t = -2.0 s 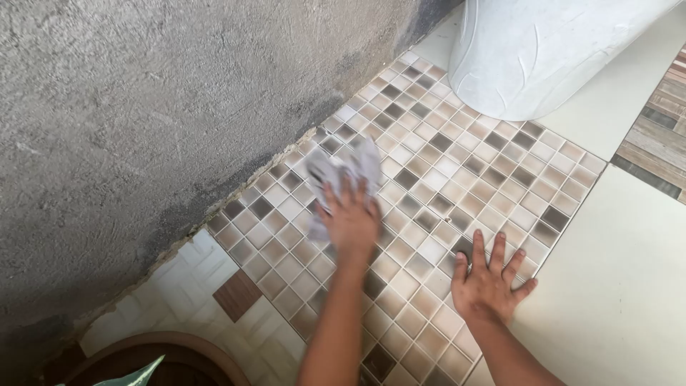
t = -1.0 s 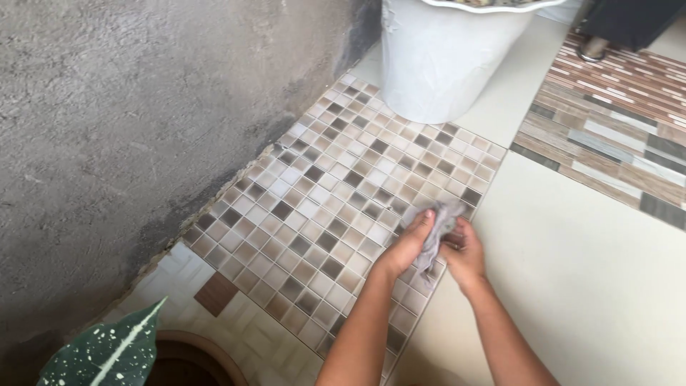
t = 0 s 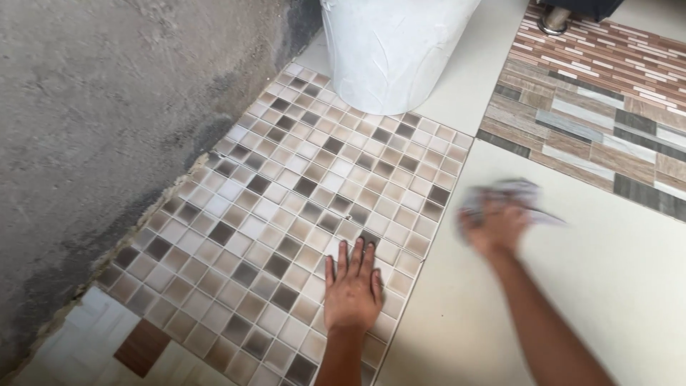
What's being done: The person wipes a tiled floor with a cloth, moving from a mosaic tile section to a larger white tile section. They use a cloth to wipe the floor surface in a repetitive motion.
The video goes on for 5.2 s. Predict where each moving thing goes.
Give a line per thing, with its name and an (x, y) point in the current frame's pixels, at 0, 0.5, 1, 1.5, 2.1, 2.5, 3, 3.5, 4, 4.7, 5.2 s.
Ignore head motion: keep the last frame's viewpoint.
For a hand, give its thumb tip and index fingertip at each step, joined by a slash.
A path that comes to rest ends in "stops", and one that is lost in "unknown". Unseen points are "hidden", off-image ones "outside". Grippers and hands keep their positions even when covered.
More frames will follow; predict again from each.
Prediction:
light grey cloth: (498, 206) (488, 227) (447, 252) (406, 247) (396, 257) (395, 256) (295, 226) (260, 217) (303, 249) (248, 204) (200, 217)
left hand: (375, 273)/(369, 246) (375, 273)/(369, 245) (376, 273)/(370, 246) (376, 274)/(370, 245) (384, 277)/(368, 241) (419, 313)/(425, 265) (330, 243)/(312, 224) (296, 228)/(269, 204) (324, 290)/(320, 259) (279, 219)/(264, 195) (248, 205)/(206, 198)
right hand: (460, 213)/(486, 189) (453, 251)/(468, 217) (430, 291)/(436, 241) (395, 295)/(389, 255) (409, 267)/(416, 234) (426, 266)/(427, 238) (403, 263)/(403, 238) (384, 263)/(399, 233) (336, 244)/(353, 219) (333, 247)/(338, 225) (334, 245)/(339, 222)

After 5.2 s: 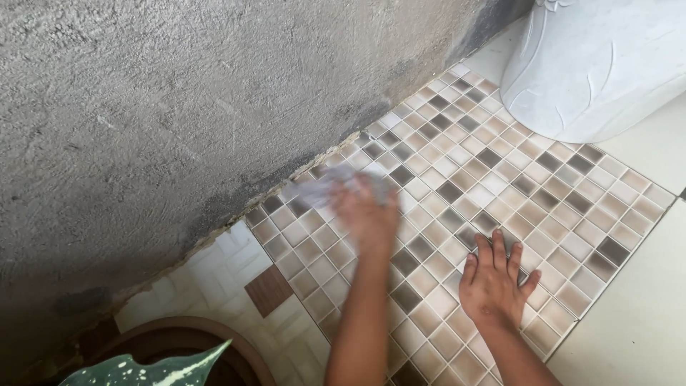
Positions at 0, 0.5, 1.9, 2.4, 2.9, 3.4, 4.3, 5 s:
light grey cloth: (345, 189) (304, 219) (345, 188) (364, 181) (383, 210) (411, 211) (375, 172) (410, 180)
left hand: (393, 191)/(355, 173) (341, 223)/(302, 203) (372, 200)/(347, 171) (386, 194)/(364, 165) (403, 222)/(383, 188) (429, 236)/(411, 203) (411, 188)/(384, 161) (451, 204)/(429, 172)

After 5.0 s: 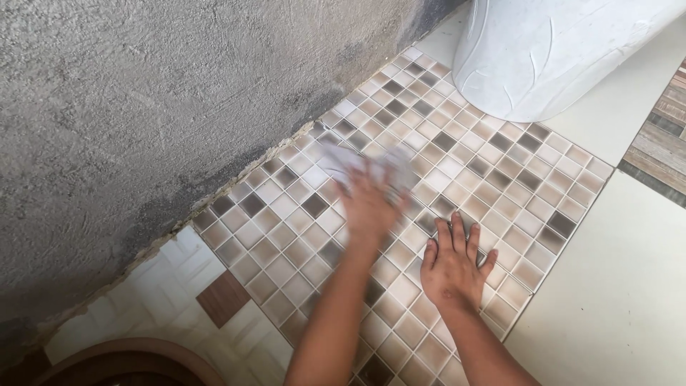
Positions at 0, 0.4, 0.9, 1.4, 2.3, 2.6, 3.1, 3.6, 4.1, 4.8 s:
light grey cloth: (367, 172) (285, 196) (348, 236) (390, 221) (453, 269) (315, 218) (355, 253) (411, 258) (371, 209) (389, 193)
left hand: (408, 194)/(385, 162) (314, 207)/(282, 186) (369, 261)/(340, 222) (424, 255)/(404, 221) (466, 322)/(454, 269) (336, 239)/(303, 214) (368, 278)/(343, 241) (432, 315)/(417, 263) (411, 248)/(384, 211) (426, 226)/(401, 190)
right hand: (432, 244)/(440, 221) (431, 245)/(438, 221) (432, 246)/(439, 222) (435, 243)/(442, 220) (496, 279)/(494, 271) (468, 279)/(478, 265) (465, 280)/(464, 262) (467, 279)/(465, 260) (469, 280)/(465, 261) (468, 275)/(465, 258)

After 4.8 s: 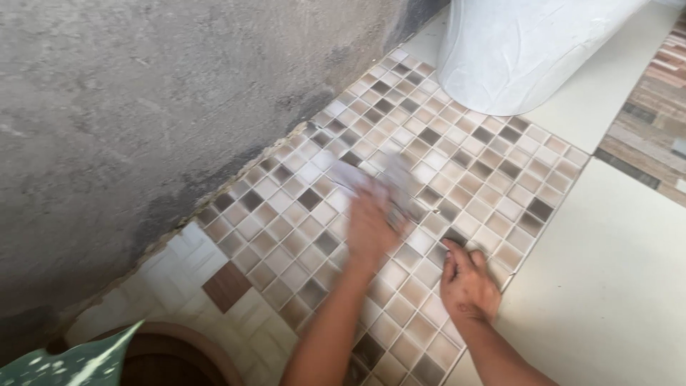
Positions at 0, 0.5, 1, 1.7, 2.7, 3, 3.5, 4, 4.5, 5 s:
light grey cloth: (373, 184) (332, 147) (331, 172) (342, 169) (356, 223) (328, 188) (307, 170) (324, 219) (414, 226) (355, 175)
left hand: (408, 214)/(384, 181) (361, 163)/(334, 136) (342, 191)/(320, 163) (361, 184)/(332, 158) (379, 243)/(370, 215) (355, 186)/(328, 162) (334, 179)/(307, 156) (338, 226)/(322, 204) (430, 259)/(432, 233) (375, 184)/(366, 164)

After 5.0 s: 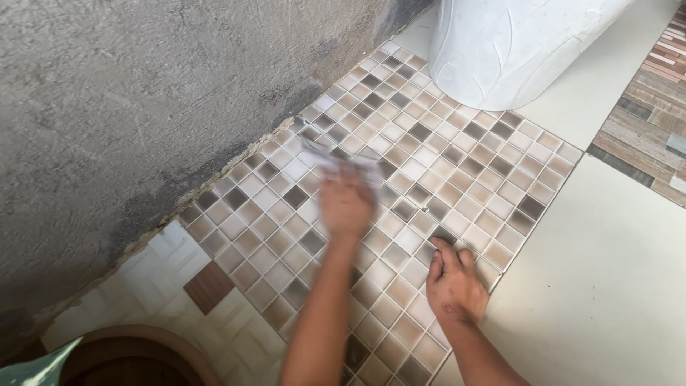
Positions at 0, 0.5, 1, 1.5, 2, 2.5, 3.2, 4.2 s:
light grey cloth: (343, 174) (269, 213) (385, 236) (234, 229) (398, 244) (398, 244) (475, 196) (390, 243)
left hand: (362, 184)/(354, 163) (288, 219)/(262, 208) (403, 263)/(393, 231) (267, 230)/(234, 222) (351, 270)/(327, 235) (348, 277)/(319, 243) (339, 273)/(319, 240) (332, 270)/(316, 241)
right hand: (436, 254)/(435, 240) (437, 256)/(436, 241) (435, 258)/(434, 243) (436, 256)/(434, 240) (436, 257)/(439, 240) (426, 247)/(458, 226) (449, 193)/(462, 183) (379, 274)/(375, 234)

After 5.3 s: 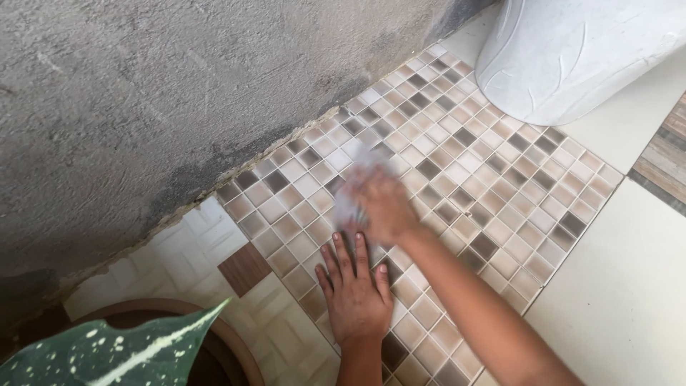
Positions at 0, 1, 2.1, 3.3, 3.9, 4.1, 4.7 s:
light grey cloth: (362, 193) (433, 211) (352, 211) (434, 236) (397, 273) (481, 220) (484, 221)
left hand: (382, 263)/(355, 232) (386, 262)/(348, 232) (393, 273)/(338, 237) (346, 288)/(309, 254) (349, 284)/(313, 252) stops
right hand: (351, 226)/(348, 187) (415, 231)/(412, 198) (345, 266)/(331, 244) (417, 258)/(418, 227) (395, 303)/(394, 269) (458, 234)/(476, 208) (446, 253)/(474, 212)

